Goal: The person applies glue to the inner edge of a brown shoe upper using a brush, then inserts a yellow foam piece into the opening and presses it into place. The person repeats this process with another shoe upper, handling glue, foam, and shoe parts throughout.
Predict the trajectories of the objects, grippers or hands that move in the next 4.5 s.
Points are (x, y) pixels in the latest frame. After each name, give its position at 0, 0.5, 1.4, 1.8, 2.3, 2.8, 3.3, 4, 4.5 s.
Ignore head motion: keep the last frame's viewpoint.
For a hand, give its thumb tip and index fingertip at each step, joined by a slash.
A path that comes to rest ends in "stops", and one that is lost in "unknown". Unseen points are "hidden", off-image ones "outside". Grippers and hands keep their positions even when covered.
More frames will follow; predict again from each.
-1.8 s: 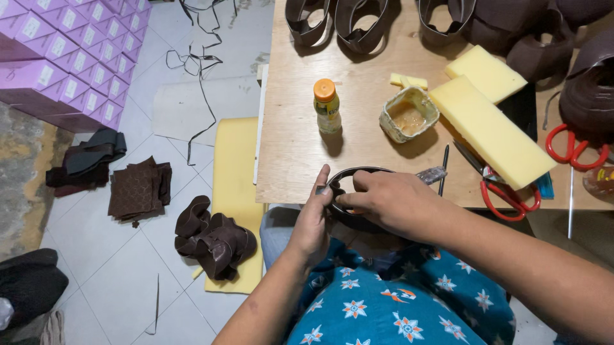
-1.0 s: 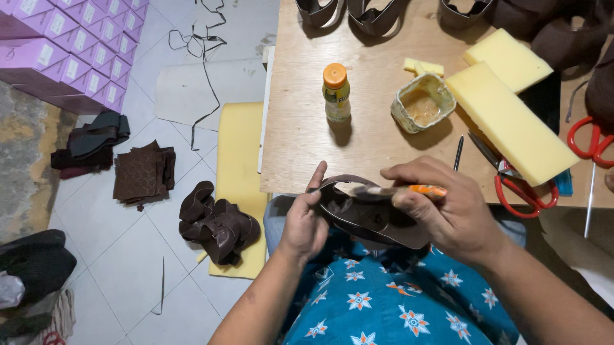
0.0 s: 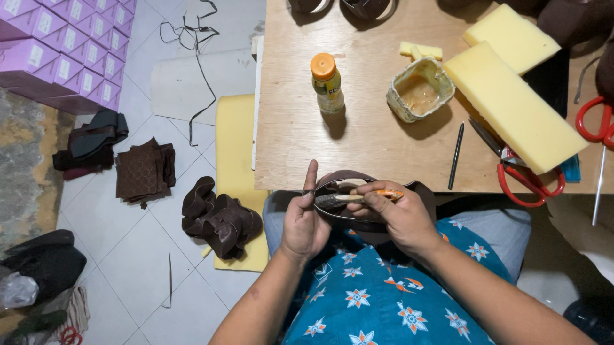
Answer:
brown shoe upper: (363, 204) (352, 205) (350, 214) (349, 222) (352, 220) (358, 219) (354, 205) (353, 201) (358, 210)
orange-handled glue brush: (361, 197) (374, 205) (367, 206) (362, 215) (368, 211) (383, 212) (378, 213) (367, 192) (375, 193)
left hand: (311, 195)/(317, 161) (312, 197)/(315, 158) (322, 200)/(325, 162) (321, 197)/(337, 184) (316, 193)/(334, 176) (321, 196)/(338, 176) (312, 184)/(329, 170) (315, 176)/(332, 156) (317, 182)/(336, 164)
right hand: (371, 194)/(359, 193) (378, 203)/(372, 200) (376, 196)/(369, 199) (369, 216)/(363, 211) (372, 209)/(365, 203) (385, 211)/(381, 207) (374, 211)/(374, 206) (379, 183)/(371, 183) (379, 194)/(375, 186)

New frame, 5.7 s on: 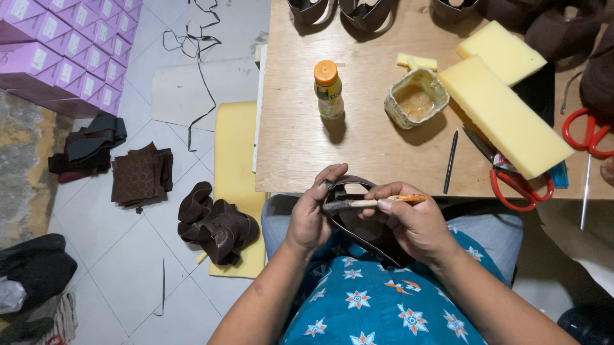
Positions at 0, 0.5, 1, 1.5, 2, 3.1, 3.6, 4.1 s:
brown shoe upper: (363, 220) (355, 213) (357, 213) (354, 218) (358, 217) (383, 221) (387, 217) (354, 194)
orange-handled glue brush: (374, 202) (376, 224) (396, 225) (378, 230) (399, 213) (439, 218) (450, 219) (377, 180)
left hand: (323, 184)/(342, 166) (331, 189)/(352, 175) (323, 192)/(346, 181) (343, 205)/(366, 200) (323, 193)/(345, 185) (325, 188)/(348, 186) (333, 179)/(354, 179) (316, 142)/(318, 145)
right hand: (385, 204)/(378, 199) (384, 239)/(378, 229) (391, 237)/(393, 225) (378, 242)/(369, 232) (398, 230)/(398, 221) (445, 226)/(460, 220) (459, 218)/(473, 212) (378, 190)/(378, 183)

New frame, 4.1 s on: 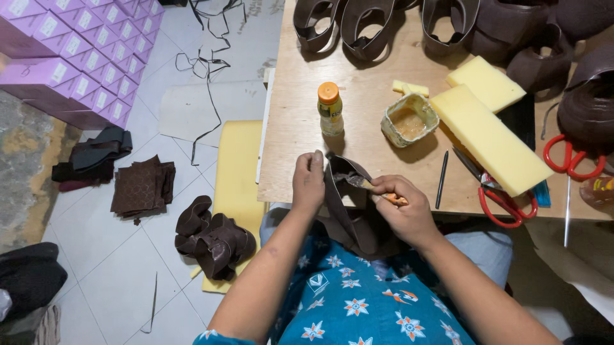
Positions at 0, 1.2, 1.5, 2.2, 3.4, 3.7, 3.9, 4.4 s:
brown shoe upper: (353, 206) (349, 203) (356, 205) (389, 218) (587, 0) stops
orange-handled glue brush: (376, 190) (436, 216) (435, 187) (421, 190) (570, 94) (565, 137) (527, 141) (525, 131)
long yellow foam block: (490, 140) (490, 140) (490, 140) (490, 140) (490, 140) (490, 140) (484, 127) (487, 123)
left hand: (319, 153)/(321, 158) (322, 188)/(337, 168) (337, 196)/(356, 183) (373, 207)/(369, 183) (327, 150)/(322, 153) (328, 150)/(321, 158) stops
right hand: (377, 199)/(377, 192) (437, 206)/(439, 203) (415, 191)/(410, 177) (413, 195)/(408, 179) (605, 42)/(593, 47) (538, 125)/(540, 124) (492, 154)/(528, 123) (488, 146)/(527, 117)

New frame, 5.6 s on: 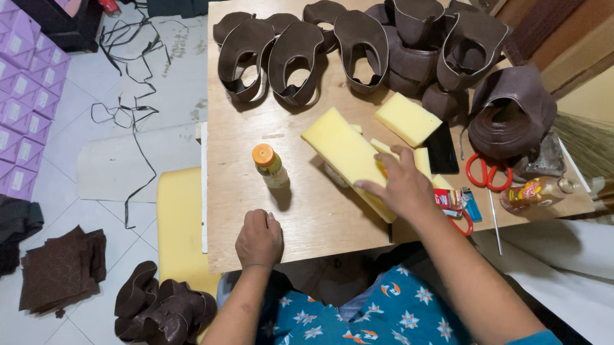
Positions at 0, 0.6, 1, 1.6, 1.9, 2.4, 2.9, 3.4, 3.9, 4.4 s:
orange-handled glue brush: (382, 168) (380, 170) (417, 196) outside outside outside outside (378, 177) (412, 159) (416, 177)
long yellow foam block: (351, 163) (346, 178) (370, 204) outside outside (602, 206) (584, 220) stops
square glue container: (335, 175) hidden hidden outside (607, 183) hidden hidden hidden hidden hidden
left hand: (272, 217)/(267, 221) (272, 218)/(267, 222) (274, 220)/(268, 222) (275, 220)/(268, 224) (276, 219)/(269, 223) (277, 220)/(270, 223) (278, 219)/(270, 223) (275, 219)/(270, 224) (275, 219)/(269, 225) (300, 232)/(290, 221)
right hand: (357, 188)/(380, 158) (355, 181)/(368, 173) (386, 200)/(396, 196) outside outside outside outside (394, 167)/(386, 168) (417, 166)/(417, 156) (379, 205)/(377, 194)

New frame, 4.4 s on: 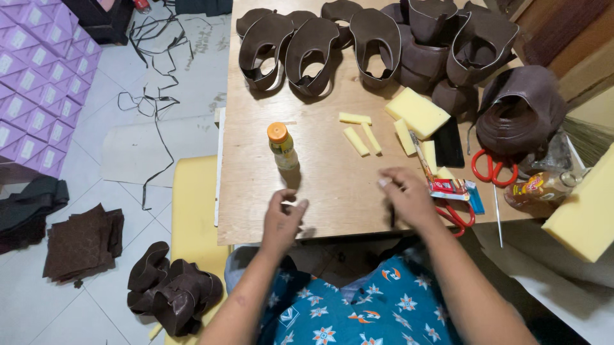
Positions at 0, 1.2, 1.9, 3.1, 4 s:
yellow bottle with orange cap: (282, 147) (282, 147) (282, 147) (282, 147) (508, 156)
left hand: (305, 205)/(296, 195) (314, 229)/(290, 183) (332, 240)/(347, 226) (298, 205)/(290, 221) (296, 203)/(291, 223)
right hand: (382, 184)/(381, 174) (306, 236)/(302, 235) (337, 229)/(329, 221) (283, 169)/(286, 126) (513, 146)/(541, 124)

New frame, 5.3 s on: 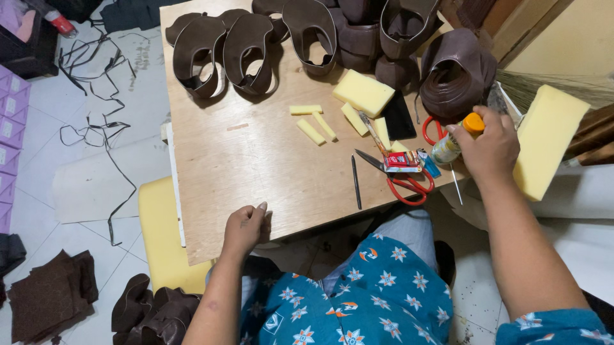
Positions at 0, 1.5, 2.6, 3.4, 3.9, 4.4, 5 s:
left hand: (264, 205)/(264, 224) (269, 211)/(264, 226) (318, 254)/(330, 228) (316, 238)/(293, 198) (306, 235)/(273, 186) (314, 246)/(281, 181) (284, 221)/(222, 173)
right hand: (451, 130)/(476, 112) (428, 155)/(450, 152) (329, 226)/(320, 225) (325, 226)/(307, 227) (321, 226)/(319, 223) (310, 239)/(313, 237) (304, 227)/(295, 222)

